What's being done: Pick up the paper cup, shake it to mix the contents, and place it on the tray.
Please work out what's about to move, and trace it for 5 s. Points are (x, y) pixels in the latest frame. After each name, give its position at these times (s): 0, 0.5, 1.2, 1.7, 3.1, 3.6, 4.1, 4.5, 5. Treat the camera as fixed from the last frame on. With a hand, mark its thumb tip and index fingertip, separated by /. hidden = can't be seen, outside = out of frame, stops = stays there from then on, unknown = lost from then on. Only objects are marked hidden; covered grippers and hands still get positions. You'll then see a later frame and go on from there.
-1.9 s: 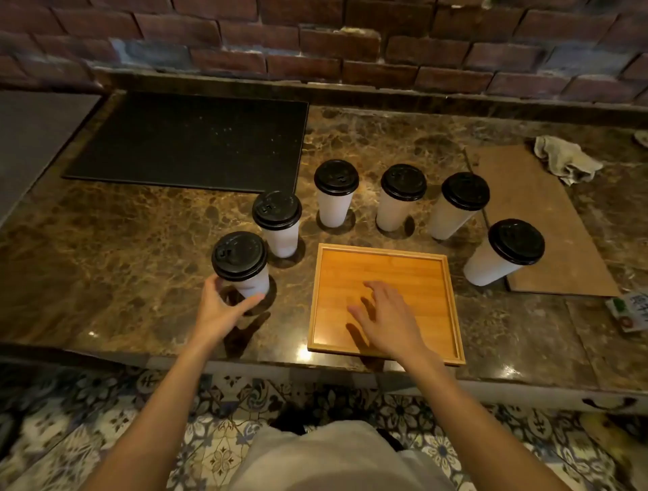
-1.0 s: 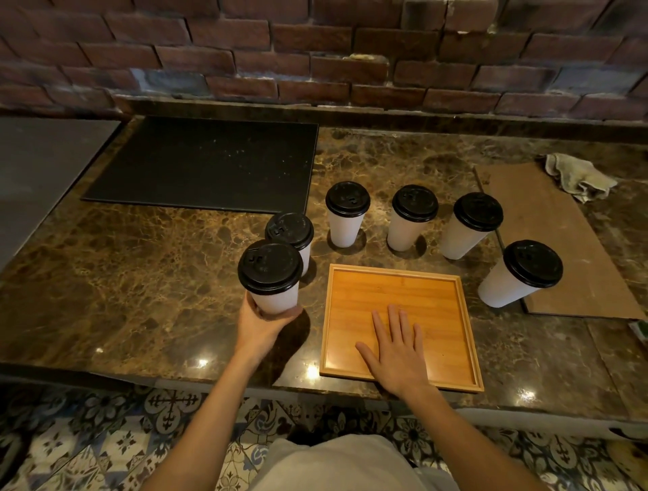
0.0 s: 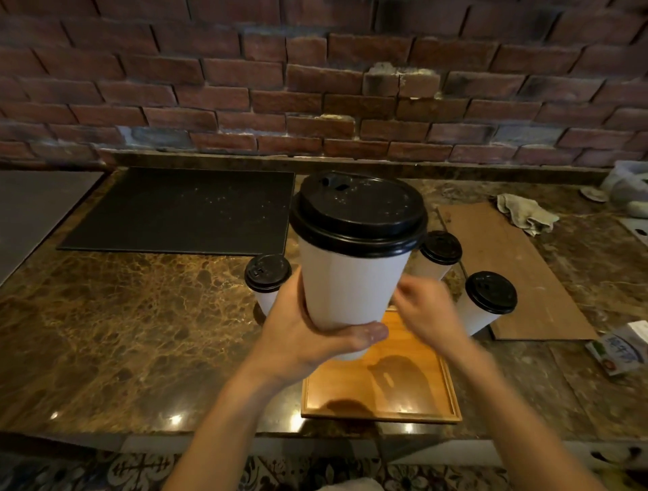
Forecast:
white paper cup with black lid: (352, 263) (376, 263) (393, 278) (392, 267) (376, 251) (370, 251) (355, 236) (351, 227) (350, 226)
left hand: (379, 342)/(359, 268) (420, 306)/(373, 238) (417, 339)/(407, 263) (419, 330)/(400, 246) (437, 294)/(380, 263) (420, 296)/(381, 245) (402, 302)/(358, 218) (392, 298)/(353, 213) (387, 250)/(343, 207)
right hand: (383, 275)/(382, 293) (337, 197)/(345, 173) (370, 219)/(339, 198) (372, 204)/(350, 174) (351, 185)/(351, 181) (333, 191)/(322, 190) (460, 137)/(434, 118) (378, 295)/(397, 206) (314, 246)/(379, 171)

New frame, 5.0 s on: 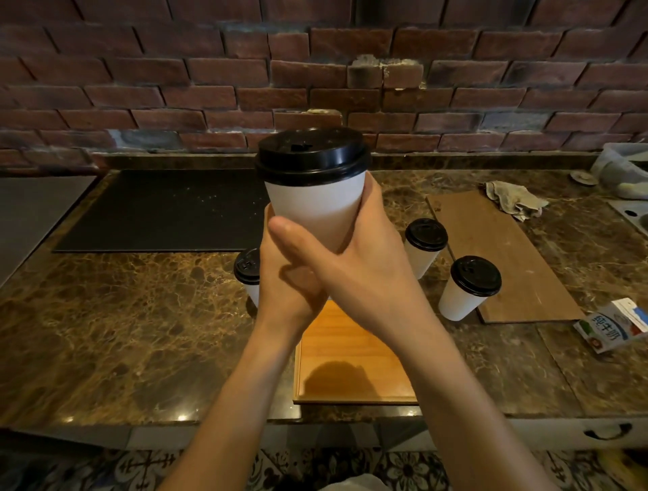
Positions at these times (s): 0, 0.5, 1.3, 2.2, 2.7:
white paper cup with black lid: (315, 211) (338, 215) (354, 230) (358, 218) (360, 218)
left hand: (346, 230)/(311, 193) (358, 258)/(323, 206) (363, 301)/(371, 244) (376, 287)/(355, 224) (370, 279)/(355, 225)
right hand: (272, 227)/(339, 156) (286, 220)/(351, 163) (334, 261)/(334, 197) (326, 246)/(354, 181) (319, 240)/(367, 182)

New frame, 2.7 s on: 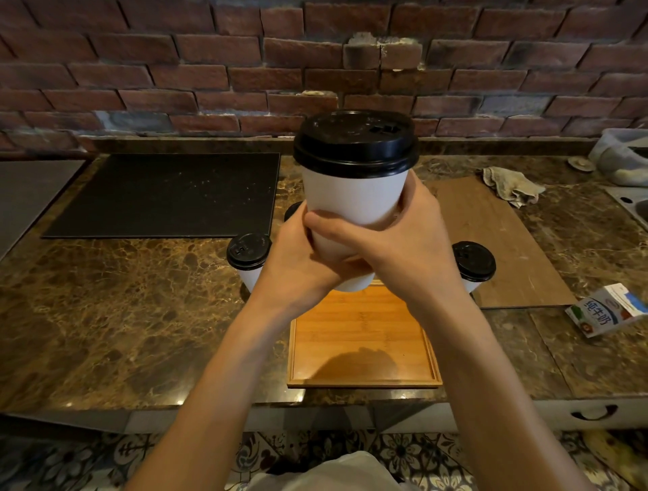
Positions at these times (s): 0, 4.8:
white paper cup with black lid: (353, 197) (369, 190)
left hand: (364, 261)/(349, 206) (395, 253)/(376, 197)
right hand: (310, 218)/(361, 159) (340, 202)/(360, 159)

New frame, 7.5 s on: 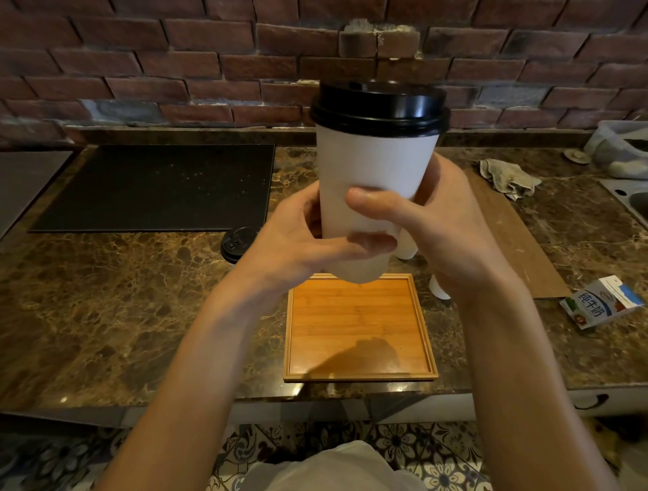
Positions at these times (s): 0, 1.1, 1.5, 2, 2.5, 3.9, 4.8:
white paper cup with black lid: (372, 179) (365, 174) (370, 175) (360, 196) (364, 181) (354, 179) (362, 174)
left hand: (376, 249)/(376, 191) (372, 245)/(356, 181) (388, 252)/(366, 195) (371, 256)/(376, 219) (375, 242)/(359, 208) (376, 251)/(359, 195) (375, 245)/(360, 193)
right hand: (350, 200)/(357, 151) (317, 199)/(369, 143) (339, 181)/(356, 158) (344, 197)/(341, 177) (321, 186)/(370, 153) (323, 194)/(350, 151) (328, 188)/(358, 144)

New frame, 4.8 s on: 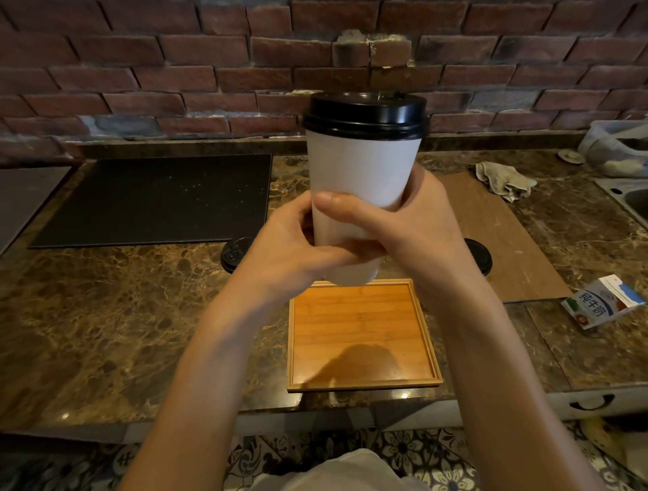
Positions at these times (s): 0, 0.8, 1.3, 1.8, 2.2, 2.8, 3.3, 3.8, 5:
left hand: (374, 255)/(358, 204) (374, 263)/(368, 214) (371, 256)/(351, 210) (374, 250)/(358, 200) (367, 250)/(369, 208) (376, 243)/(358, 196) (372, 247)/(354, 201) (372, 253)/(365, 206) (305, 276)/(282, 232)
right hand: (326, 201)/(354, 155) (327, 218)/(339, 172) (317, 204)/(361, 159) (332, 201)/(358, 158) (346, 215)/(347, 174) (328, 205)/(356, 157) (325, 202)/(363, 154) (340, 212)/(349, 169) (333, 226)/(376, 164)

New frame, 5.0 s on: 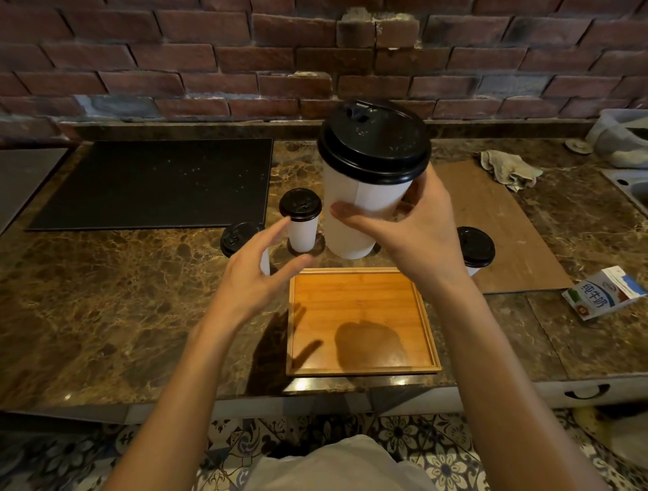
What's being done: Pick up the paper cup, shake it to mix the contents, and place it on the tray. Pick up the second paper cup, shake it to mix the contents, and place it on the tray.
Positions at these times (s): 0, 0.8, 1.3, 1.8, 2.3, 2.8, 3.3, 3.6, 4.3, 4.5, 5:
white paper cup with black lid: (367, 179) (341, 274) (320, 265) (314, 262) stops
white paper cup with black lid: (246, 249) (246, 249) (246, 249) (246, 249) (246, 249) (246, 249) (241, 242) (236, 216) (406, 198) (447, 254) (451, 257)
left hand: (306, 261)/(284, 216) (271, 328)/(254, 305) (269, 327)/(254, 304) (270, 328)/(254, 307) (269, 327)/(254, 305) (268, 338)/(249, 321) (270, 336)/(255, 316) (271, 334)/(256, 321) (273, 327)/(256, 308) (271, 329)/(257, 309) (381, 330)/(369, 257)
right hand: (336, 210)/(382, 146) (315, 294)/(349, 252) (299, 285)/(329, 247) (291, 279)/(326, 245) (292, 275)/(346, 243) (216, 282)/(272, 250) (227, 264)/(260, 239) (217, 240)/(259, 209) (373, 233)/(418, 171) (411, 283)/(451, 220) (410, 299)/(445, 220)

